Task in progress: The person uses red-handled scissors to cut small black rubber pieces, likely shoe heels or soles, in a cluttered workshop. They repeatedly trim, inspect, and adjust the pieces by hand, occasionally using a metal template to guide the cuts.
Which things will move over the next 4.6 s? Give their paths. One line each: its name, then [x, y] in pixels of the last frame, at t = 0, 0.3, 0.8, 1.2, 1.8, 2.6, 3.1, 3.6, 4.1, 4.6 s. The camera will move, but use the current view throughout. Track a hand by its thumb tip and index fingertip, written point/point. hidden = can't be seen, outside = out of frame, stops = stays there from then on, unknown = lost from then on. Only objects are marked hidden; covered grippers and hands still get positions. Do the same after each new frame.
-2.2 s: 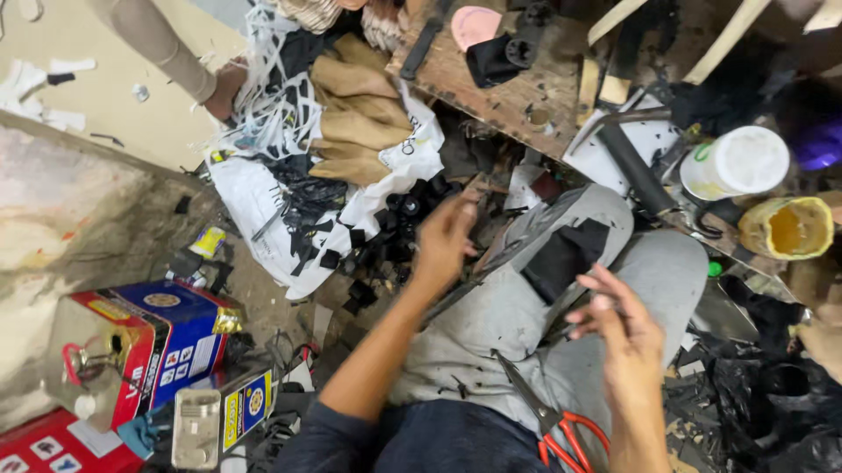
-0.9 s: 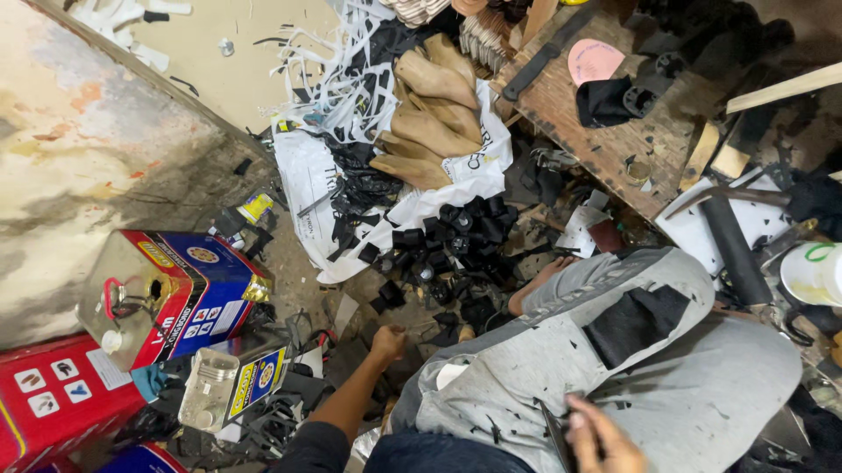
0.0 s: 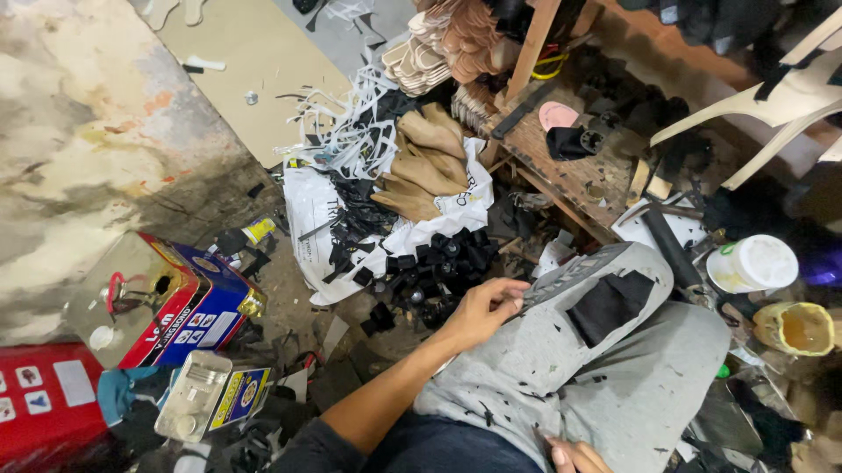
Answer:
dark plastic heel block: [591, 141] [591, 141] [591, 141] [591, 141] [604, 177] [625, 237] [638, 253] [593, 248] [591, 246] [531, 220]
long black fabric strip: [566, 143] [566, 143] [566, 143] [566, 143] [562, 134] [603, 207] [611, 233] [628, 278] [718, 263] [633, 291]
left hand: [516, 305]/[524, 287] [494, 315]/[502, 298] [501, 275]/[509, 262] [593, 158]/[598, 141] [641, 102]/[632, 57] [652, 179]/[641, 180] [637, 190]/[648, 195] [587, 192]/[612, 206] [577, 194]/[593, 204] [541, 173]/[557, 175]
right hand: [548, 425]/[546, 420] [525, 425]/[529, 415] [590, 370]/[593, 360] [624, 313]/[628, 305] [626, 260]/[643, 242] [647, 252]/[686, 219] [631, 238]/[675, 195] [656, 258]/[664, 251] [753, 206]/[764, 197] [705, 274]/[717, 271]

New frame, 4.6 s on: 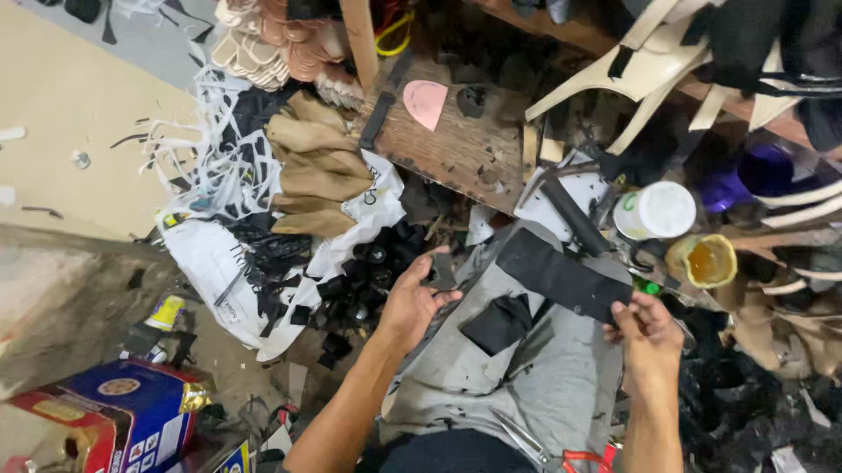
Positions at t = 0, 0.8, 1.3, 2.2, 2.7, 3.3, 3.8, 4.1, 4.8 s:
dark plastic heel block: [441, 271] [504, 287] [472, 290] [524, 292] [529, 292] [539, 282] [545, 282] [545, 282] [567, 300]
long black fabric strip: [563, 276] [582, 294] [732, 385] [585, 345] [608, 335] [640, 331] [599, 321] [585, 336] [601, 321]
left hand: [425, 262]/[444, 250] [523, 278]/[535, 265] [473, 275]/[488, 266] [514, 273]/[535, 262] [522, 286]/[532, 269] [536, 306]/[550, 261] [592, 343]/[587, 323] [579, 348]/[575, 341] [553, 305]/[559, 277]
right hand: [618, 304]/[628, 294] [656, 336]/[663, 343] [839, 440]/outside [626, 382]/[613, 391] [650, 352]/[662, 340] [656, 346]/[656, 327] [617, 337]/[627, 325] [598, 356]/[597, 347] [632, 338]/[625, 327]

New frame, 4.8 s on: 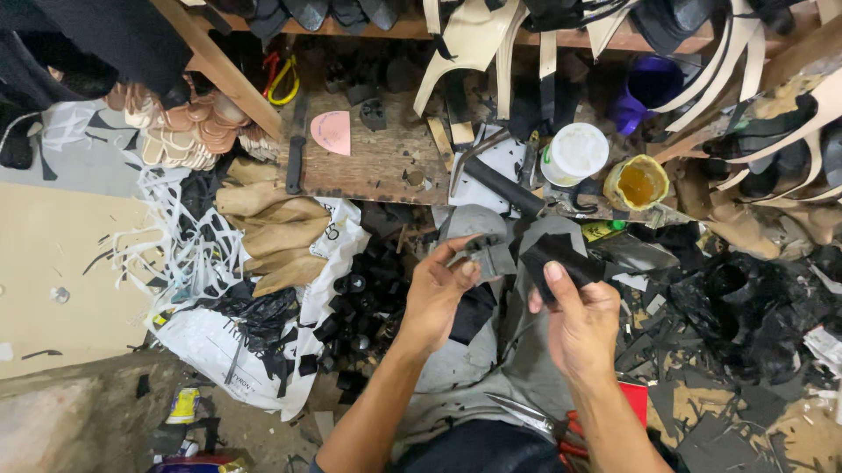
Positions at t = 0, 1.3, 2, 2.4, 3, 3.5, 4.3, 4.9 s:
dark plastic heel block: [491, 258] [491, 260] [484, 263] [484, 264] [485, 270] [486, 268] [508, 281] [514, 286]
long black fabric strip: [560, 264] [548, 260] [536, 269] [528, 267] [522, 270] [545, 280] [551, 273] [561, 277]
left hand: [478, 267]/[479, 240] [497, 281]/[483, 246] [491, 281]/[479, 248] [487, 272]/[481, 245] [488, 270]/[487, 245] [512, 291]/[481, 237] [500, 287]/[502, 260] [487, 281]/[481, 244]
right hand: [550, 272]/[544, 264] [518, 276]/[523, 263] [514, 286]/[511, 273] [517, 289]/[518, 263] [530, 278]/[514, 273] [538, 286]/[542, 265] [542, 271]/[543, 258] [539, 271]/[551, 255]

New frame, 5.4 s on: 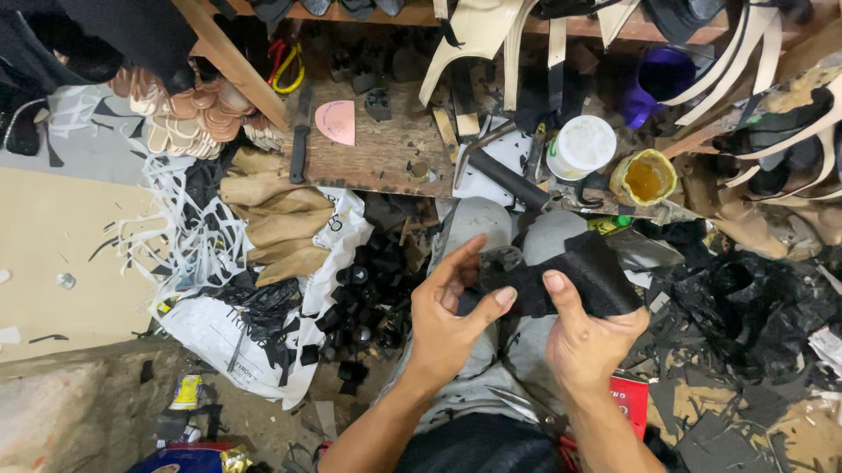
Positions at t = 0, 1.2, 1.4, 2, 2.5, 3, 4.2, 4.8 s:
dark plastic heel block: [501, 273] [506, 287] [513, 291] [511, 277] [485, 264] [488, 277] [484, 264] [473, 270]
long black fabric strip: [572, 280] [583, 285] [563, 287] [566, 285] [486, 325] [485, 318] [508, 299] [551, 278]
left hand: [510, 295]/[484, 238] [518, 321]/[504, 257] [511, 316]/[510, 248] [517, 301]/[509, 242] [484, 284]/[483, 246] [478, 315]/[491, 277] [484, 290]/[488, 250] [487, 282]/[476, 257]
right hand: [551, 275]/[573, 259] [558, 284]/[577, 265] [544, 281]/[559, 262] [534, 279]/[549, 268] [472, 367]/[483, 343] [519, 300]/[523, 280] [500, 323]/[544, 270] [581, 284]/[539, 252]

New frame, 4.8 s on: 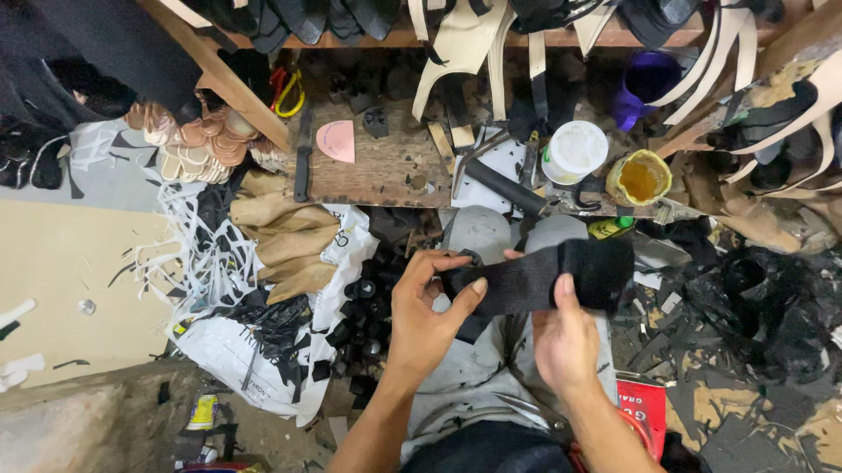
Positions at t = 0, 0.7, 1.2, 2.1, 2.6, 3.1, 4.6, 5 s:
dark plastic heel block: [466, 276] [483, 295] [495, 293] [494, 294] [486, 281] [479, 277] [470, 261] [439, 260]
long black fabric strip: [542, 280] [557, 287] [557, 276] [547, 306] [537, 301] [527, 295] [521, 267] [457, 260]
left hand: [480, 287]/[468, 263] [493, 311]/[476, 270] [496, 317]/[473, 237] [496, 324]/[483, 270] [488, 291]/[476, 241] [487, 287]/[469, 235] [472, 268]/[470, 223] [419, 249]/[441, 224]
right hand: [572, 285]/[531, 256] [536, 287]/[565, 269] [521, 279]/[548, 258] [534, 297]/[555, 292] [513, 286]/[522, 280] [510, 283]/[515, 273] [521, 260]/[521, 251] [595, 417]/[593, 394]

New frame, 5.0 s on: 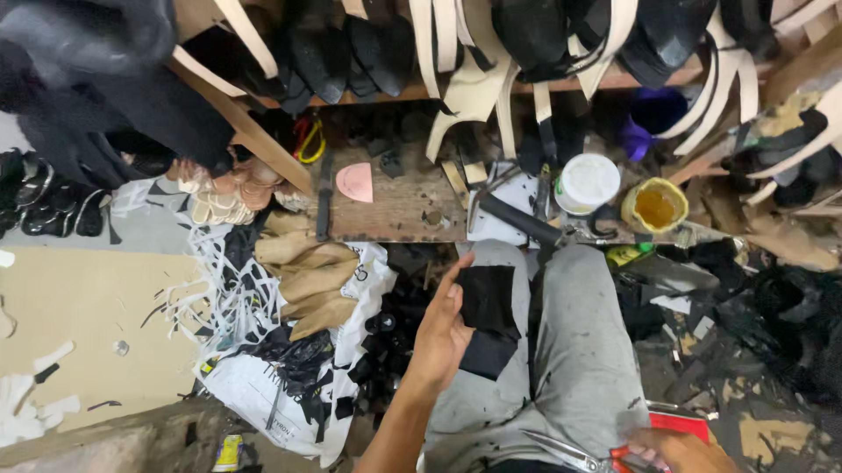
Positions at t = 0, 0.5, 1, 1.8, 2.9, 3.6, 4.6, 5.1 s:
red-handled scissors: [603, 461] [665, 385] [623, 328] [639, 388] [615, 405] [597, 391] [601, 471] [601, 471]
dark plastic heel block: [471, 300] [518, 291] [539, 323] [495, 311] [528, 353] [531, 367] [546, 347] [545, 347]
long black fabric strip: [489, 300] [541, 296] [562, 318] [518, 308] [553, 334] [550, 342] stops
left hand: [452, 291]/[471, 264] [525, 309]/[521, 267] [541, 337]/[538, 307] [508, 343]/[508, 297] [533, 392]/[544, 326] [534, 401]/[538, 308] [553, 388]/[532, 318] [551, 377]/[546, 324]
right hand: [644, 460]/[639, 434] [626, 400]/[638, 398] [565, 344]/[580, 327] [625, 420]/[639, 394] [619, 462]/[637, 399] [601, 454]/[619, 393] [571, 381]/[584, 366] [561, 366]/[574, 358]

